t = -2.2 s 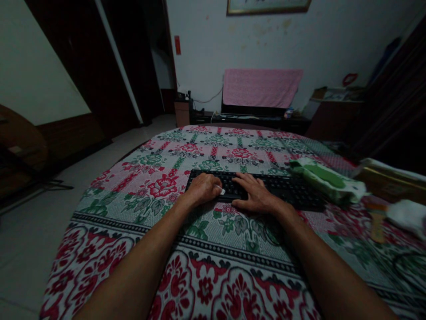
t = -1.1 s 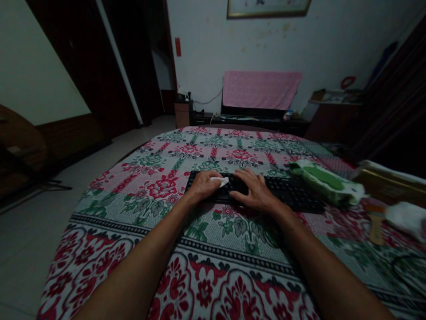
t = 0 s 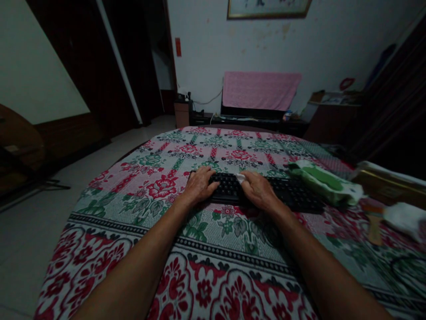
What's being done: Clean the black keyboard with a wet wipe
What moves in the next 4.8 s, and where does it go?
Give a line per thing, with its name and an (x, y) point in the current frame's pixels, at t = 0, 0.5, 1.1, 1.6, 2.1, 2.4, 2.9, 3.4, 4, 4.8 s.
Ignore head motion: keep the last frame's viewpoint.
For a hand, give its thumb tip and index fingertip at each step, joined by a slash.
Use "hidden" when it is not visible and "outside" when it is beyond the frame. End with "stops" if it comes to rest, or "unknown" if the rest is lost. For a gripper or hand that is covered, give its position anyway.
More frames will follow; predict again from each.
white wet wipe: (240, 178) (231, 185) (229, 188) (227, 186) (228, 188) hidden hidden hidden (231, 191) (230, 192)
left hand: (217, 183)/(217, 175) (220, 186)/(217, 178) (217, 181)/(220, 179) (218, 182)/(220, 180) (218, 181)/(220, 179) (218, 181)/(220, 179) (218, 181)/(220, 180) (218, 181)/(220, 180) (218, 181)/(220, 179) (223, 202)/(227, 177)
right hand: (246, 181)/(239, 176) (237, 187)/(233, 182) (232, 188)/(228, 186) (231, 186)/(227, 187) (232, 187)/(227, 186) (231, 187)/(226, 184) (231, 191)/(226, 189) (231, 192)/(224, 190) (238, 191)/(230, 189) (237, 192)/(231, 189)

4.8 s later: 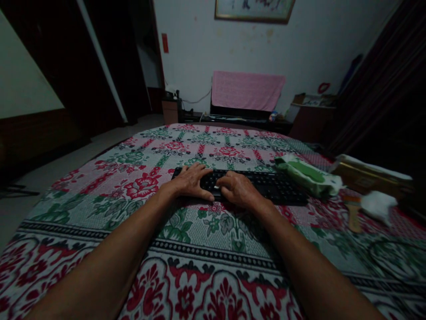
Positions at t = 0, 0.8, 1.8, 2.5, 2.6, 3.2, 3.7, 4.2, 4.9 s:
white wet wipe: (217, 188) (214, 184) (216, 182) (212, 183) (212, 183) (214, 181) (222, 173) (220, 182) (224, 178)
right hand: (224, 187)/(217, 185) (220, 184)/(215, 182) (222, 183)/(217, 182) (218, 184)/(212, 183) (218, 181)/(212, 182) (219, 180)/(214, 180) (228, 176)/(222, 171) (223, 185)/(214, 181) (227, 181)/(220, 178)

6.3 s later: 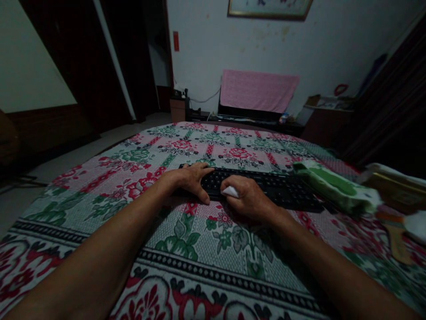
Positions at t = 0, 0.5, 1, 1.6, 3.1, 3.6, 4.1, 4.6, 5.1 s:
white wet wipe: (230, 191) (228, 191) (234, 190) (233, 190) (239, 190) (235, 193) (228, 196) (235, 194) (237, 194)
right hand: (228, 195)/(221, 192) (226, 195)/(220, 193) (232, 193)/(226, 192) (233, 193)/(226, 191) (239, 194)/(232, 192) (237, 197)/(229, 194) (228, 198)/(221, 196) (237, 199)/(228, 196) (240, 199)/(231, 197)

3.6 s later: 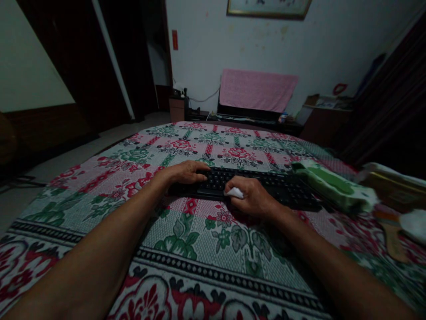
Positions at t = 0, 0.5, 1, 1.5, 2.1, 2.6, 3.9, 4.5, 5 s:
white wet wipe: (234, 193) (227, 195) (234, 194) (236, 194) (244, 187) (241, 187) (240, 181) (243, 182) (240, 184)
left hand: (205, 179)/(212, 171) (205, 180)/(211, 171) (205, 180)/(212, 171) (206, 180)/(212, 171) (208, 179)/(212, 171) (210, 181)/(211, 170) (210, 181)/(212, 170) (225, 204)/(227, 170) (214, 204)/(224, 171)
right hand: (236, 197)/(228, 194) (227, 198)/(220, 195) (236, 198)/(227, 196) (239, 199)/(230, 197) (242, 191)/(235, 189) (241, 190)/(233, 188) (240, 184)/(233, 180) (243, 185)/(236, 182) (241, 188)/(233, 184)

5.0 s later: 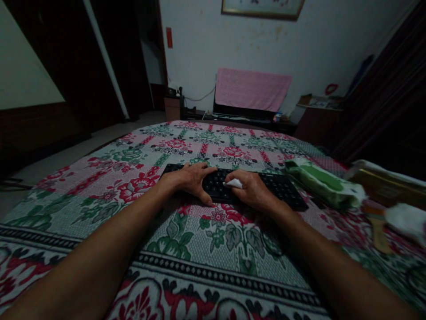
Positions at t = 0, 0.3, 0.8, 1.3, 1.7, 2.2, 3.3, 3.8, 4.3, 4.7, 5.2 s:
white wet wipe: (234, 183) (234, 183) (233, 182) (230, 185) (228, 188) (228, 189) (232, 188) (231, 190) (230, 191) stops
right hand: (236, 187)/(228, 183) (233, 187)/(226, 183) (233, 185)/(226, 181) (231, 188)/(224, 185) (230, 190)/(223, 187) (231, 192)/(223, 189) (233, 192)/(225, 189) (234, 193)/(224, 191) (232, 195)/(224, 190) (230, 196)/(223, 193) (230, 198)/(223, 194)

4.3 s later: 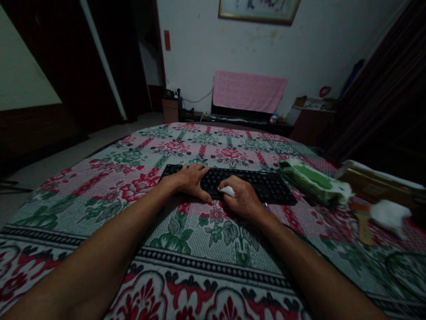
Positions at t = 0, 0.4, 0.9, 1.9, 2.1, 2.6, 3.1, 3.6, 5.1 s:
white wet wipe: (228, 190) (226, 191) (228, 193) (227, 195) (233, 192) (234, 192) (232, 190) (230, 188) (233, 183)
left hand: (209, 201)/(211, 168) (209, 201)/(212, 168) (208, 201)/(211, 168) (204, 174)/(208, 172) stops
right hand: (229, 194)/(221, 190) (227, 195)/(221, 192) (228, 197)/(221, 194) (229, 197)/(222, 194) (232, 196)/(225, 193) (234, 196)/(227, 194) (233, 194)/(226, 191) (231, 191)/(224, 186) (235, 185)/(228, 181)

